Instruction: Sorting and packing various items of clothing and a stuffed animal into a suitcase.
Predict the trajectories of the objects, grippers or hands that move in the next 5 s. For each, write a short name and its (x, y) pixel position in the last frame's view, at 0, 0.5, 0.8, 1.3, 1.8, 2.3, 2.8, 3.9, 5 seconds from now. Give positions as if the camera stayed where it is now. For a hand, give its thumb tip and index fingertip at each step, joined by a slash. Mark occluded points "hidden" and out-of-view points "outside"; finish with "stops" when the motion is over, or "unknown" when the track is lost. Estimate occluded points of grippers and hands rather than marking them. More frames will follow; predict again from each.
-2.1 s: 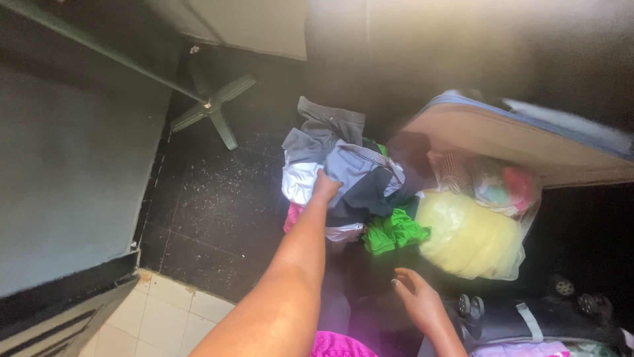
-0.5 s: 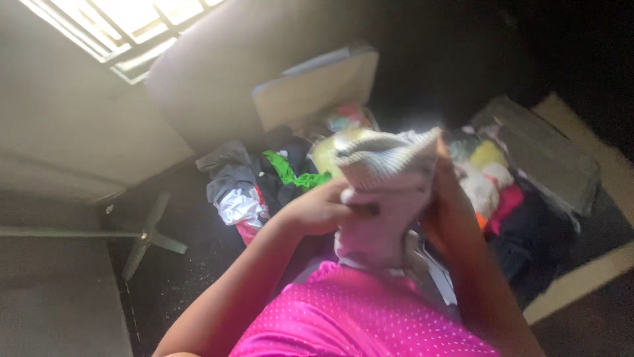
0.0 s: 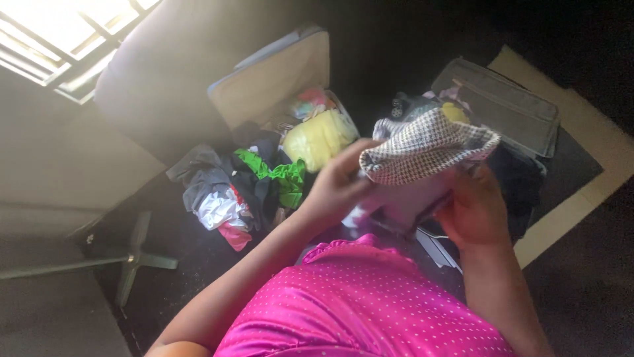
light blue-grey shirt with checkered trim: (421, 169) (425, 166) (428, 153) (435, 120) (323, 173) (329, 168) (339, 156) (361, 170) (375, 195)
left hand: (381, 191)/(391, 152) (374, 202)/(361, 132) (367, 207)/(381, 172) (354, 207)/(363, 185) (322, 173)/(329, 161) (326, 187)/(334, 178) (319, 157)/(329, 138) (323, 146)/(367, 156) (359, 204)/(372, 203)
right hand: (447, 170)/(437, 145) (463, 158)/(444, 147) (452, 134)/(432, 127) (430, 82)/(411, 82) (357, 149)/(366, 136) (355, 143)/(356, 142) (375, 161)/(367, 162) (375, 201)/(366, 182) (383, 218)/(407, 164)

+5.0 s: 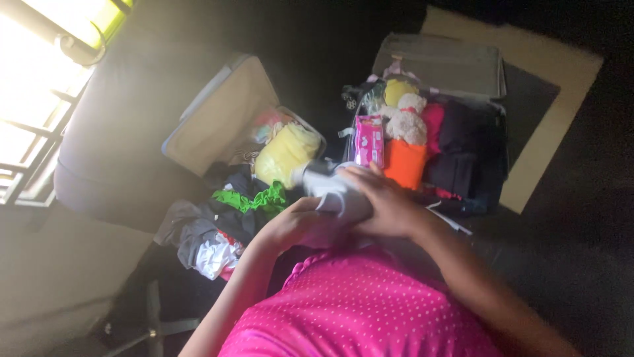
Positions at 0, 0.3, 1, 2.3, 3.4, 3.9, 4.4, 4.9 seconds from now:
light blue-grey shirt with checkered trim: (334, 200) (354, 200) (402, 184) (436, 143) hidden hidden hidden hidden
grey garment: (184, 228) (184, 228) (184, 228) (184, 228) (184, 228) (182, 236) (177, 235) (161, 197)
left hand: (323, 214)/(336, 207) (347, 183)/(350, 166) (371, 172)/(376, 165) (384, 157)/(385, 154) (235, 255)/(233, 257) (212, 235)/(210, 235) (200, 233)/(199, 232) (142, 224)/(143, 212)
right hand: (349, 219)/(350, 162) (354, 200)/(357, 180) (401, 202)/(419, 166) (414, 174)/(420, 151) (265, 194)/(263, 185) (289, 226)/(286, 223) (308, 217)/(306, 212) (205, 186)/(206, 207)

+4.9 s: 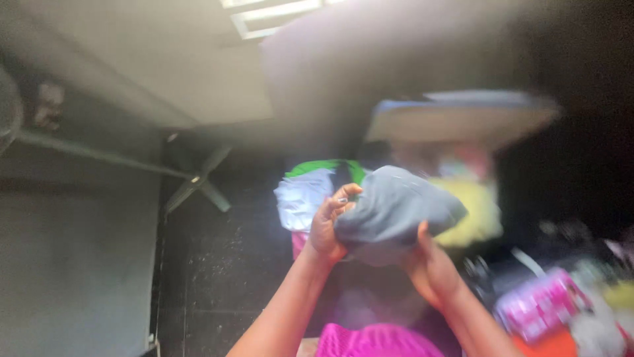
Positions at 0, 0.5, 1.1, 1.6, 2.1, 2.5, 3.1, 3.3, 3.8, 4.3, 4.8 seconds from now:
grey garment: (394, 213) outside outside outside outside outside outside outside outside outside outside
left hand: (343, 205)/(354, 192) (492, 342)/(476, 296) outside outside outside outside outside outside outside outside (585, 346)/(585, 337)
right hand: (423, 229)/(388, 230) outside/(580, 349) outside outside outside outside outside outside outside outside (618, 347)/outside

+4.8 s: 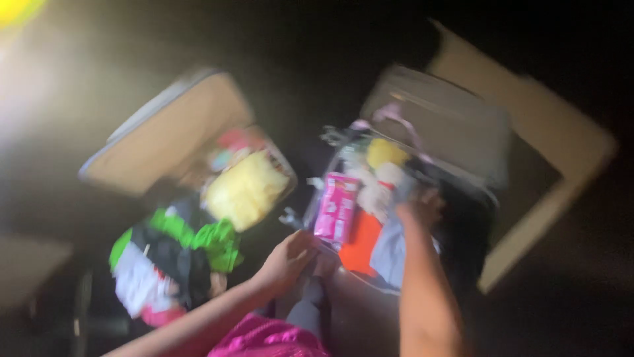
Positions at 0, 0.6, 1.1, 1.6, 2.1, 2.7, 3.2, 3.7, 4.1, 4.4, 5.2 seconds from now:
grey garment: (411, 191) hidden hidden hidden hidden (420, 206) stops
white garment: (141, 281) (141, 281) (144, 287) (100, 293) outside (133, 310) outside outside outside outside (258, 337)
left hand: (312, 251)/(315, 241) (183, 290)/(185, 288) (155, 302)/(156, 305) (83, 297)/(75, 292) outside outside/(117, 348) outside outside outside outside (98, 340)/(90, 318)
right hand: (403, 201)/(420, 187) (190, 297)/(196, 282) (203, 285)/(208, 273) (159, 299)/(170, 289) (79, 307)/(90, 306) (117, 278)/(110, 269) outside/(180, 345) outside/(289, 347) outside outside outside

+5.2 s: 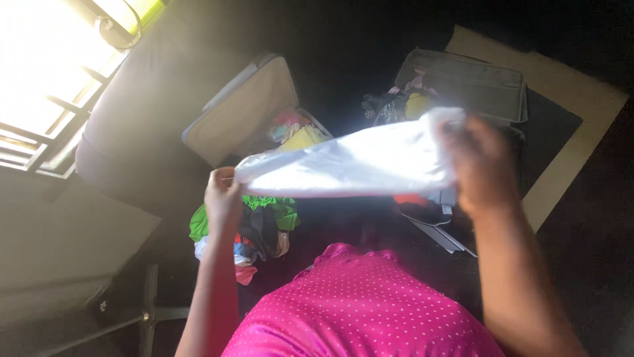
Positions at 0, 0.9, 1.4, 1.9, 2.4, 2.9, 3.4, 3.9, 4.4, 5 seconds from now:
white garment: (357, 162) (364, 223) (357, 200) (365, 172) (388, 209) (469, 158) (472, 156) (475, 160) hidden hidden
left hand: (244, 180)/(238, 167) (329, 201)/(358, 208) (323, 167)/(345, 165) (356, 189)/(374, 193) (386, 216)/(391, 202) (391, 174)/(394, 175) (401, 182)/(404, 183) (386, 171)/(389, 170) (281, 203)/(283, 203) (251, 250)/(248, 251)
right hand: (443, 129)/(435, 126) (383, 171)/(354, 176) (373, 201)/(359, 192) (377, 190)/(373, 176) (396, 196)/(393, 185) (477, 148)/(482, 148) (445, 159)/(468, 143) (430, 159)/(458, 141) (305, 192)/(304, 187) (275, 218)/(278, 214)

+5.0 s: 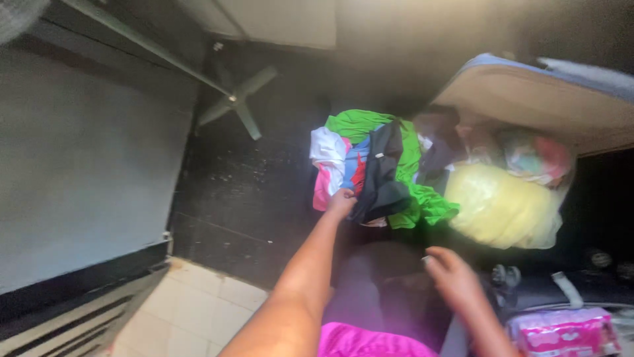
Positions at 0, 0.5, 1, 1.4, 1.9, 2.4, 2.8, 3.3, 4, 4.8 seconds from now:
black garment: (379, 178) (387, 174) (427, 196) (480, 288) outside outside outside outside outside outside
left hand: (355, 198)/(352, 192) (380, 182)/(384, 175) (369, 203)/(390, 199) (436, 309)/(439, 307) (494, 316)/(520, 330) outside outside outside (523, 324)/(527, 316) outside
right hand: (429, 262)/(431, 251) (404, 253)/(408, 242) (428, 233)/(441, 226) (485, 273)/(477, 228) outside outside outside outside outside outside

